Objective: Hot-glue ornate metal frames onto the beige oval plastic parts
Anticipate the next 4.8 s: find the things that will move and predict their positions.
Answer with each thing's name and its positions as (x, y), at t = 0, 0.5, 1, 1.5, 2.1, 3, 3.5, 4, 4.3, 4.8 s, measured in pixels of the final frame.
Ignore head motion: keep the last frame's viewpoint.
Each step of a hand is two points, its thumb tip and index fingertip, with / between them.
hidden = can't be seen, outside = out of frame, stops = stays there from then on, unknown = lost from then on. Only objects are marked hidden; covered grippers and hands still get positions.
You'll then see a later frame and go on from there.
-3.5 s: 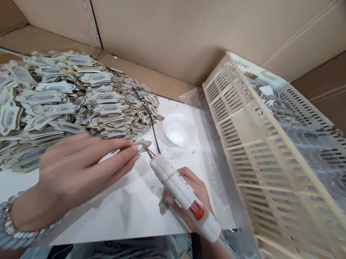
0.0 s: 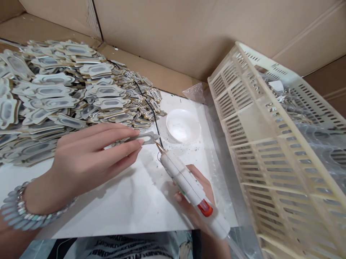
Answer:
white hot glue gun: (187, 183) (185, 183) (185, 183) (197, 173) (212, 158) (211, 152) (192, 158) (200, 160) (206, 175) (181, 191)
ornate metal frame with oval insert: (145, 138) (145, 140) (145, 140) (151, 145) (178, 186) (191, 200) (184, 193) (146, 155) (130, 138) (136, 137)
left hand: (137, 146)/(136, 147) (135, 148)/(135, 150) (135, 147)/(136, 150) (138, 149)/(144, 154) (174, 187)/(180, 184) (180, 208)/(179, 178) (188, 246)/(195, 232) unknown
right hand: (170, 191)/(173, 189) (172, 191)/(172, 187) (171, 189)/(172, 188) (176, 183)/(180, 182) (189, 190)/(178, 168) (200, 177)/(174, 178) (186, 179)/(170, 183) (192, 183)/(170, 181) (183, 194)/(174, 183) (171, 189)/(171, 197)

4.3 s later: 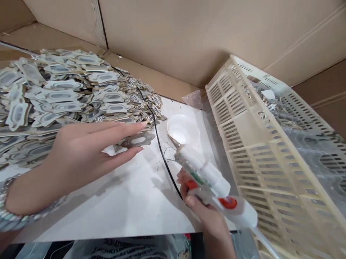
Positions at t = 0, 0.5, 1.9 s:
white hot glue gun: (205, 177) (181, 193) (176, 190)
left hand: (135, 140)/(139, 129) (131, 152)/(138, 149) (118, 164)/(143, 152)
right hand: (184, 194)/(175, 184) (172, 191)/(172, 198) (171, 188)/(170, 198)

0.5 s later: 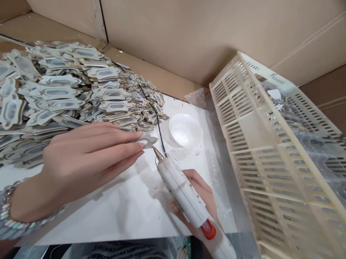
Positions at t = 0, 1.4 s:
left hand: (133, 155)/(140, 151) (118, 167)/(146, 156)

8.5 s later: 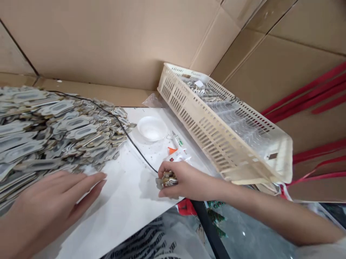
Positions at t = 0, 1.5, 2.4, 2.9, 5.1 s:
ornate metal frame: (168, 180) (130, 202) stops
ornate metal frame: hidden (139, 184) (142, 184) (142, 185) (141, 196)
ornate metal frame: hidden (143, 172) (144, 162) (143, 163) (142, 170)
translucent oval plastic inserts: hidden (93, 170) (94, 170) (96, 176) (49, 237)
right hand: (158, 195)/(158, 181) (146, 178)/(138, 164) (152, 173)/(145, 171) (151, 178)/(144, 180) (153, 184)/(146, 178)

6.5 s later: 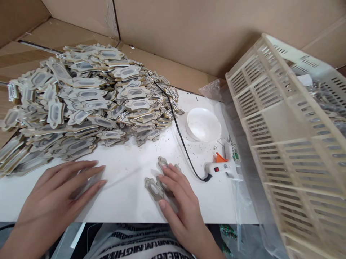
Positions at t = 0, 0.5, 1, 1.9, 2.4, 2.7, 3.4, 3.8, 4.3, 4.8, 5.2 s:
translucent oval plastic inserts: (86, 183) (104, 170) (115, 175) (137, 185) (136, 186) (140, 187) (158, 198) (157, 196) (157, 195) (148, 189) (146, 192)
left hand: (97, 182)/(102, 169) (102, 171)/(99, 169) unknown
right hand: (162, 198)/(158, 179) (169, 194)/(162, 181) (160, 191)/(157, 182) (176, 170)/(168, 171) (174, 168)/(167, 171) (175, 166)/(166, 170) (164, 195)/(160, 199) (162, 197)/(158, 193) (163, 195)/(164, 202) (173, 188)/(168, 188) (173, 189)/(167, 187)

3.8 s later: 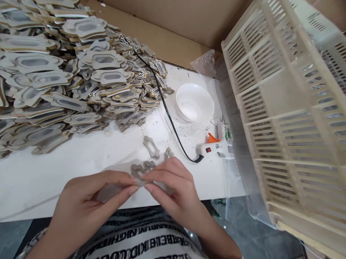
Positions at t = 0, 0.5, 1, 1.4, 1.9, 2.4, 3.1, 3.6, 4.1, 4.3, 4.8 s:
translucent oval plastic inserts: (141, 183) (141, 183) (132, 178) (130, 180) (130, 181) (130, 182) (141, 214) (141, 213) (144, 210) stops
left hand: (129, 183)/(132, 184) (133, 184)/(133, 180) (129, 179)/(128, 171) (126, 177)/(117, 163) (127, 178)/(114, 161) (126, 180)/(115, 162) (134, 206)/(134, 178) (135, 204)/(137, 176) (137, 203)/(139, 176) stops
right hand: (146, 184)/(141, 181) (146, 182)/(149, 189) (159, 173)/(154, 175) (160, 175)/(153, 173) (159, 174)/(153, 172) (163, 177)/(155, 171) (144, 177)/(137, 177) (150, 172)/(143, 177) (148, 172)/(142, 178) (150, 170)/(144, 177) (158, 164)/(153, 169)

